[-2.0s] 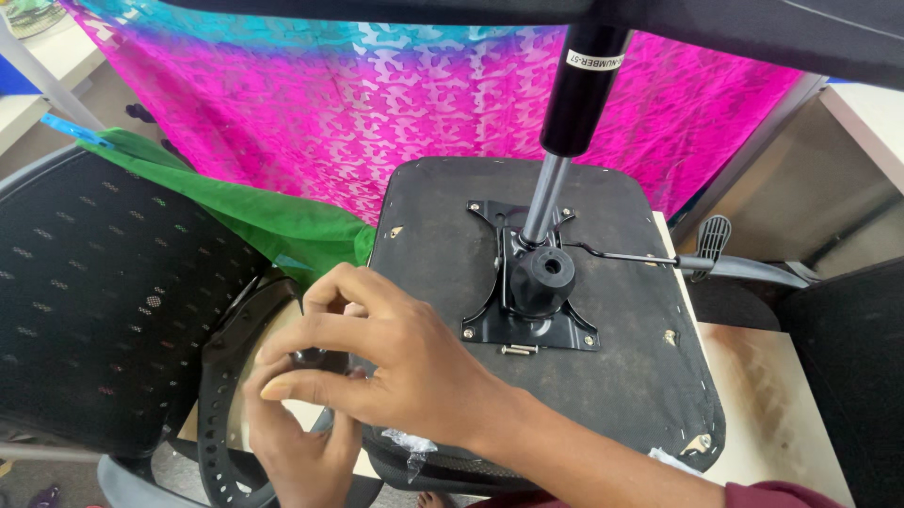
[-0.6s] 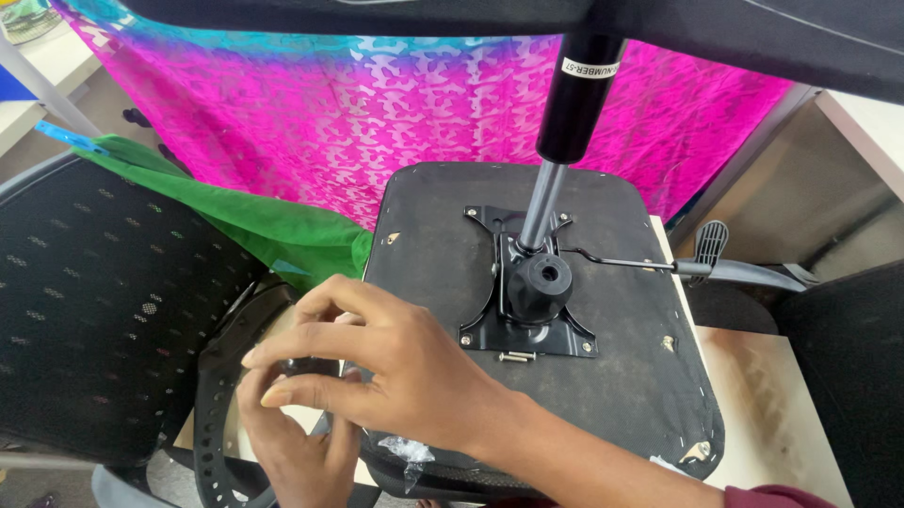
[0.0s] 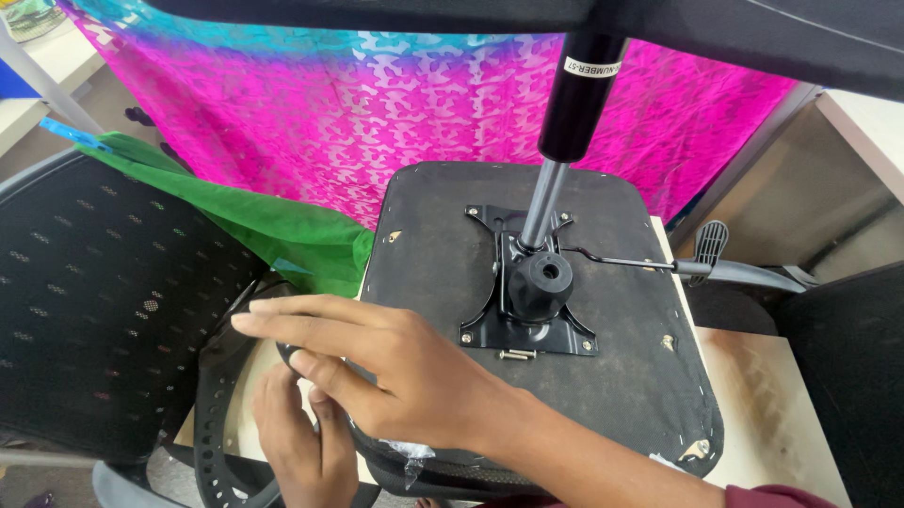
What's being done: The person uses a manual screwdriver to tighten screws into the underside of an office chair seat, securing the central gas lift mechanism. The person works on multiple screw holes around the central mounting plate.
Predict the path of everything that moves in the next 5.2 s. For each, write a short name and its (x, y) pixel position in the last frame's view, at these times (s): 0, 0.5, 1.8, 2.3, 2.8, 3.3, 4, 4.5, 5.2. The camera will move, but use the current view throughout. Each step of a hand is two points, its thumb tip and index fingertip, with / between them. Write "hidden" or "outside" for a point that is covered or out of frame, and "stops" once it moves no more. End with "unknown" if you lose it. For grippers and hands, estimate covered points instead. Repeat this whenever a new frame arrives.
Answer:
left hand: (327, 379)/(307, 349) (339, 395)/(282, 367) (346, 382)/(309, 353) (331, 387)/(314, 352) (347, 391)/(280, 355) (357, 379)/(309, 359) (344, 391)/(309, 355) (338, 388)/(304, 346) (345, 377)/(316, 348)
right hand: (307, 372)/(258, 331) (287, 401)/(263, 355) (298, 364)/(267, 330) (291, 372)/(262, 332) (288, 398)/(261, 356) (298, 391)/(273, 351) (297, 383)/(271, 355) (308, 372)/(267, 335) (306, 364)/(271, 333)

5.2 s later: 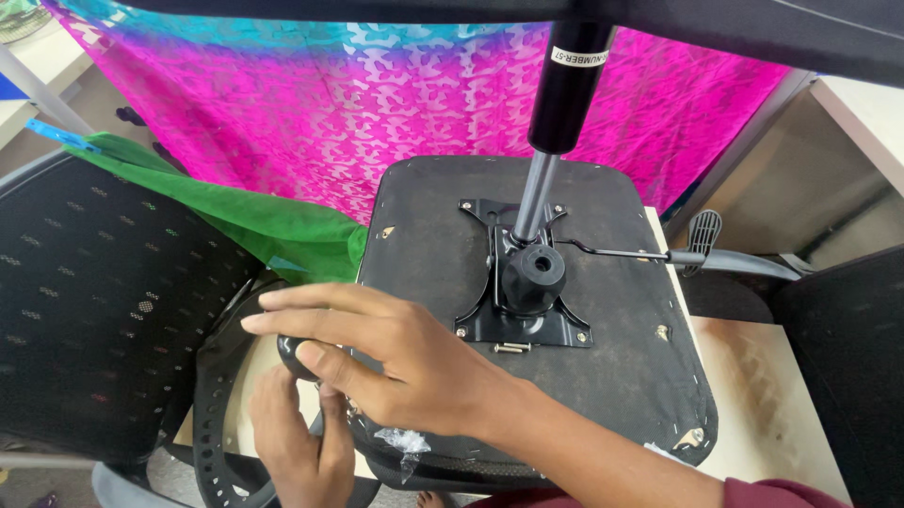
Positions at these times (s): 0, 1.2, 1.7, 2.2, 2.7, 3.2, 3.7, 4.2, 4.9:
left hand: (338, 376)/(308, 347) (333, 388)/(315, 355) (345, 391)/(291, 357) (341, 378)/(317, 355) (329, 388)/(316, 355) (340, 397)/(296, 358) (352, 380)/(312, 359) (342, 389)/(308, 363) (352, 388)/(292, 358)
right hand: (295, 363)/(258, 333) (292, 362)/(256, 328) (304, 387)/(281, 348) (289, 363)/(268, 333) (295, 371)/(266, 337) (286, 384)/(258, 340) (289, 396)/(276, 352) (285, 386)/(258, 341) (300, 396)/(279, 352)

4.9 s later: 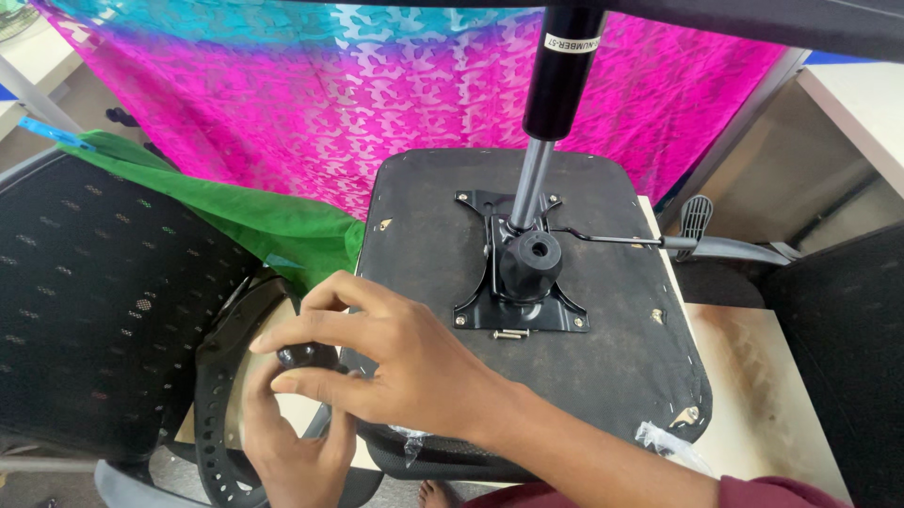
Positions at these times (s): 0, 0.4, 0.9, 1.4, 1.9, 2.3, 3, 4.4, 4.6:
black-handled screwdriver: (309, 360) (312, 355) (316, 362) (309, 347) (327, 343) (316, 342) (351, 327) (449, 209) (412, 217)
silver screw: (507, 336) (507, 336) (507, 336) (507, 336) (507, 336) (507, 336) (507, 336) (380, 298) (356, 292)
left hand: (349, 381)/(288, 352) (340, 392)/(294, 358) (351, 378)/(295, 356) (330, 377)/(314, 347) (350, 386)/(298, 350) (331, 372)/(316, 350) (342, 363)/(337, 342) (383, 299)/(373, 297) (367, 298)/(364, 288)
right hand: (296, 388)/(273, 345) (303, 383)/(274, 345) (304, 400)/(281, 352) (307, 352)/(272, 318) (307, 366)/(293, 331) (309, 349)/(276, 309) (328, 342)/(322, 288) (444, 170)/(450, 135) (401, 182)/(402, 147)

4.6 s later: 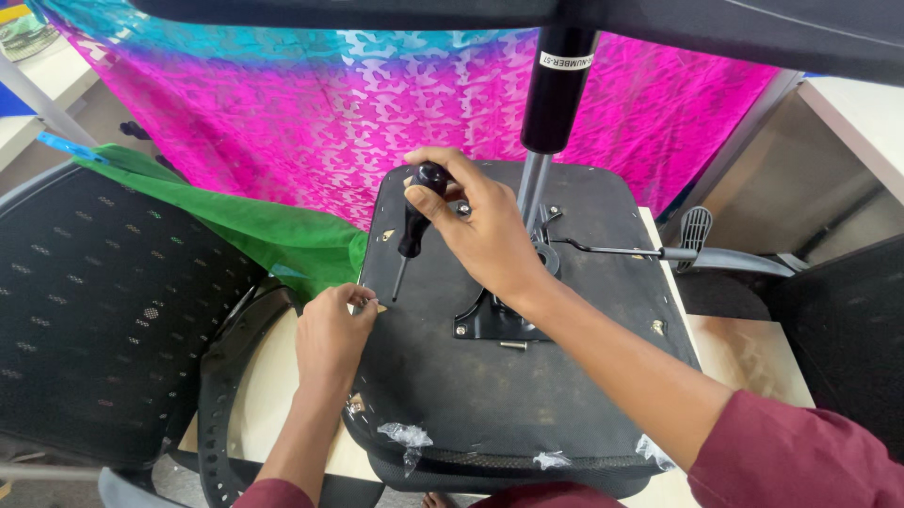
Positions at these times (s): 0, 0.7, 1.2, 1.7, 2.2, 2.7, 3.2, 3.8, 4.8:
black-handled screwdriver: (415, 226) (387, 229) (385, 229) (399, 222) (362, 240) (358, 241) (356, 230) (362, 235) (363, 239)
left hand: (373, 303)/(369, 293) (386, 306)/(374, 302) (385, 306)/(375, 300) (385, 304)/(374, 299) (395, 298)/(366, 281) (383, 258)/(351, 239) (362, 241)/(348, 226) (379, 241)/(355, 228) (375, 244)/(352, 230)
right hand: (405, 192)/(407, 159) (378, 195)/(378, 166) (378, 197)/(381, 166) (392, 181)/(403, 159) (341, 218)/(333, 184) (344, 212)/(328, 184) (349, 194)/(321, 165) (343, 212)/(324, 179) (348, 213)/(335, 186)

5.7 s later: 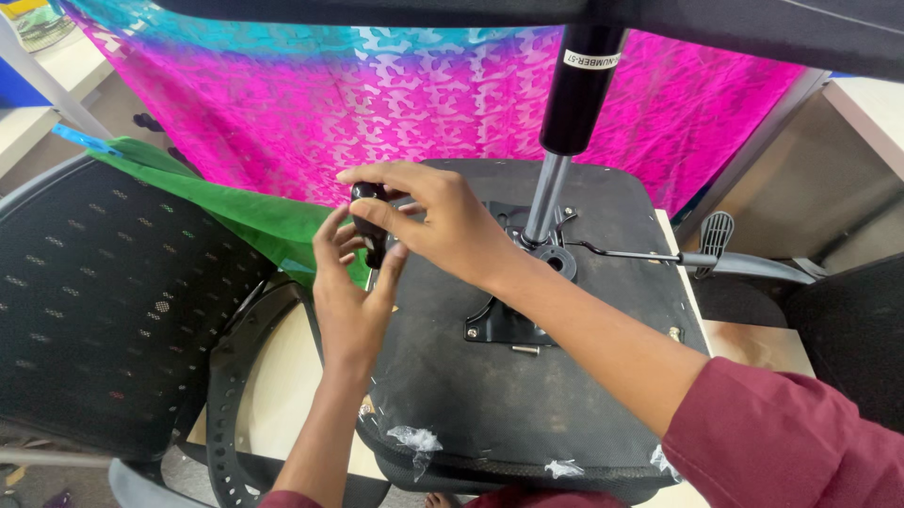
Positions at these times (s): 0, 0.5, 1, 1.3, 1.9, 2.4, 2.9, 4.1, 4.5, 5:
left hand: (390, 248)/(348, 219) (385, 246)/(361, 232) (377, 246)/(361, 222) (384, 246)/(371, 230) (400, 249)/(360, 228) (388, 244)/(366, 226) (391, 246)/(363, 221) (388, 243)/(361, 216) (391, 248)/(367, 224) (393, 247)/(359, 216)
right hand: (357, 209)/(342, 176) (364, 217)/(351, 179) (359, 205)/(339, 176) (362, 206)/(346, 173) (374, 216)/(357, 180) (370, 213)/(354, 176) (371, 201)/(350, 169) (366, 212)/(342, 183) (370, 212)/(350, 178) (369, 222)/(353, 186)

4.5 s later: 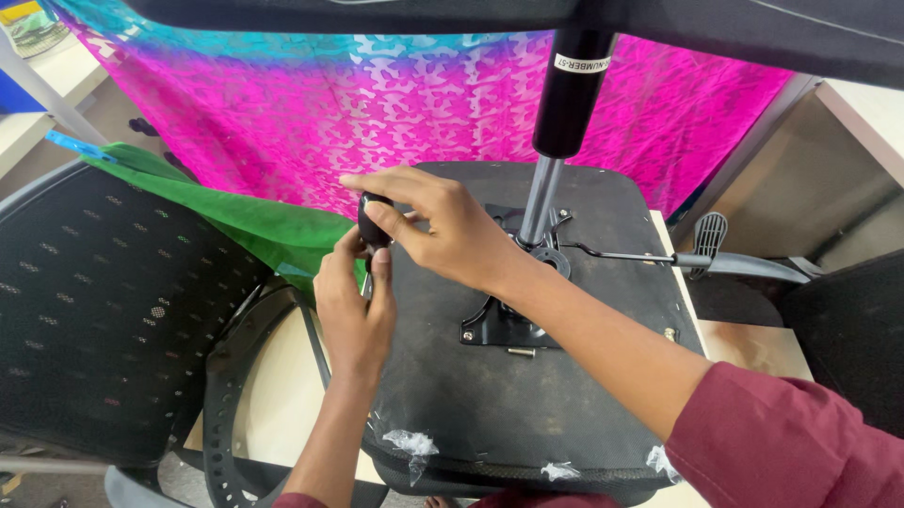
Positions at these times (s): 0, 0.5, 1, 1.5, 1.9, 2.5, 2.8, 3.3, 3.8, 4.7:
left hand: (387, 250)/(362, 226) (388, 249)/(354, 218) (394, 249)/(352, 222) (392, 244)/(361, 217) (395, 241)/(366, 212) (389, 241)/(355, 209) (382, 237)/(351, 207) (391, 246)/(340, 215) (390, 246)/(352, 219) (387, 254)/(359, 224)
right hand: (364, 214)/(344, 180) (364, 224)/(347, 188) (364, 233)/(351, 199) (375, 209)/(352, 176) (378, 206)/(354, 174) (368, 219)/(350, 181) (366, 222)/(345, 181) (364, 229)/(352, 197) (360, 234)/(350, 198) (359, 232)/(339, 193)

